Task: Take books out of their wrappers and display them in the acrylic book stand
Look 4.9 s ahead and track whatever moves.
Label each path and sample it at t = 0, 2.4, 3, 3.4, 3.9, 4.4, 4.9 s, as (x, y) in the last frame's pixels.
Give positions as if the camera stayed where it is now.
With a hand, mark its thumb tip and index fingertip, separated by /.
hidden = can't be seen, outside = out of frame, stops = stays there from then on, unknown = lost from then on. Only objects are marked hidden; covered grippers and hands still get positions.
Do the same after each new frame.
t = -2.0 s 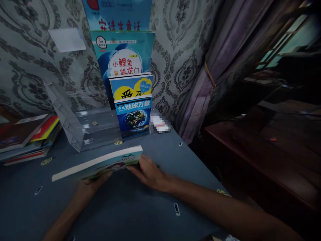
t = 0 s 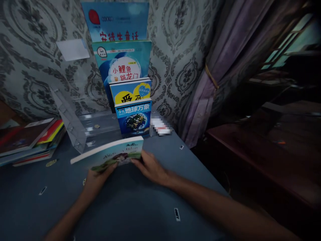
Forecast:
light green book with a girl on the cover: (112, 156) (133, 125) (135, 123) stops
right hand: (131, 159)/(130, 155) (147, 124)/(146, 123) (149, 119)/(148, 115) (150, 120)/(149, 118) stops

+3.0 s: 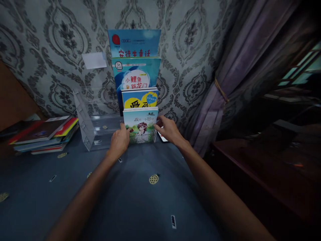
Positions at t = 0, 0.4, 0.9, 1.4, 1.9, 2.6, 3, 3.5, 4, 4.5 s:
left hand: (128, 129)/(126, 129) (127, 130)/(126, 129) (127, 130)/(127, 129) (125, 130)/(127, 127) (125, 130)/(126, 128) (125, 130)/(126, 126) (125, 128)/(125, 117) stops

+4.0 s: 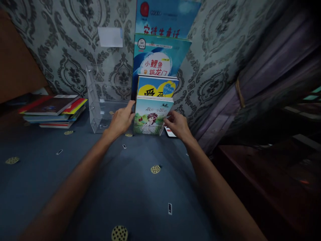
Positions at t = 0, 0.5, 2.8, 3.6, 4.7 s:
glossy blue-purple book with gold title and dark back: (53, 105) (53, 105) (62, 163) (93, 184) (98, 188)
left hand: (133, 115)/(136, 104) (133, 115)/(135, 104) (90, 168)/(82, 177) (90, 151)/(98, 146) (84, 208)/(99, 184)
right hand: (165, 120)/(163, 117) (163, 119)/(164, 118) (144, 147)/(142, 139) (90, 184)/(85, 174) (94, 162)/(91, 153)

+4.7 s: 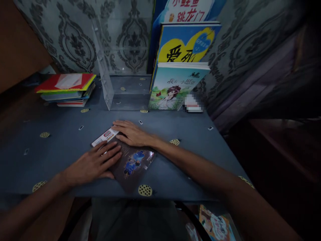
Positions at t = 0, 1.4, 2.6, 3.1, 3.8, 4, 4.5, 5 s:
glossy blue-purple book with gold title and dark back: (124, 157) (113, 142) (115, 150) (116, 148) (118, 148) (117, 147) (112, 145) (113, 143)
left hand: (114, 173)/(123, 155) (113, 123)/(101, 134) (114, 136)/(118, 130) (119, 125)/(122, 123) (121, 121)/(126, 120) (121, 122)/(126, 120) (115, 120)/(118, 119) (116, 121)/(119, 119)
right hand: (115, 137)/(110, 129) (139, 116)/(124, 130) (132, 157)/(125, 139) (135, 145)/(131, 133) (137, 140)/(134, 141) (133, 148)/(130, 146) (134, 146)/(126, 137) (126, 178)/(117, 176)

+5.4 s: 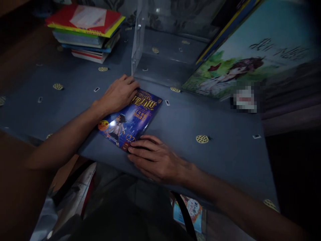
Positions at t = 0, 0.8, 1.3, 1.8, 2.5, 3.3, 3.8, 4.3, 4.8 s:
glossy blue-purple book with gold title and dark back: (129, 119) (127, 115) (127, 110) (127, 110) (127, 111) (121, 121) (123, 122) (131, 118) (133, 118)
left hand: (137, 90)/(139, 90) (150, 105)/(155, 100) (146, 99)/(150, 94) (146, 99)/(150, 95) (134, 86)/(144, 75) (138, 93)/(141, 89) (147, 122)/(144, 107) (150, 119)/(146, 108) (149, 119)/(147, 109)
right hand: (136, 163)/(128, 159) (143, 145)/(138, 146) (130, 154)/(122, 150) (140, 154)/(129, 148) (144, 105)/(138, 99) (157, 95)/(149, 95) (164, 101)/(155, 100) (167, 98)/(159, 97) (172, 94)/(162, 95)

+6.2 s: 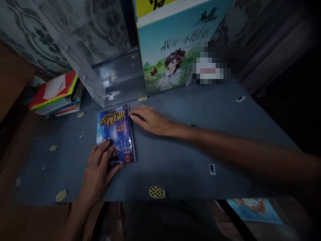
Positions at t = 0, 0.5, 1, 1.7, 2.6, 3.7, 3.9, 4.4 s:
glossy blue-purple book with gold title and dark back: (115, 135) (118, 133) (118, 134) (116, 138) (121, 141) (126, 118) (124, 122) (115, 129)
left hand: (120, 161)/(117, 146) (127, 159)/(126, 142) (127, 160)/(126, 144) (108, 133)/(105, 123) (105, 128)/(108, 124) (112, 122)/(118, 110) (127, 130)/(125, 123) (133, 133)/(128, 130)
right hand: (130, 116)/(127, 120) (127, 129)/(128, 134) (128, 148)/(136, 156) (123, 139)/(119, 129) (131, 139)/(124, 126) (160, 124)/(160, 107) (161, 128)/(157, 122) (163, 132)/(156, 121)

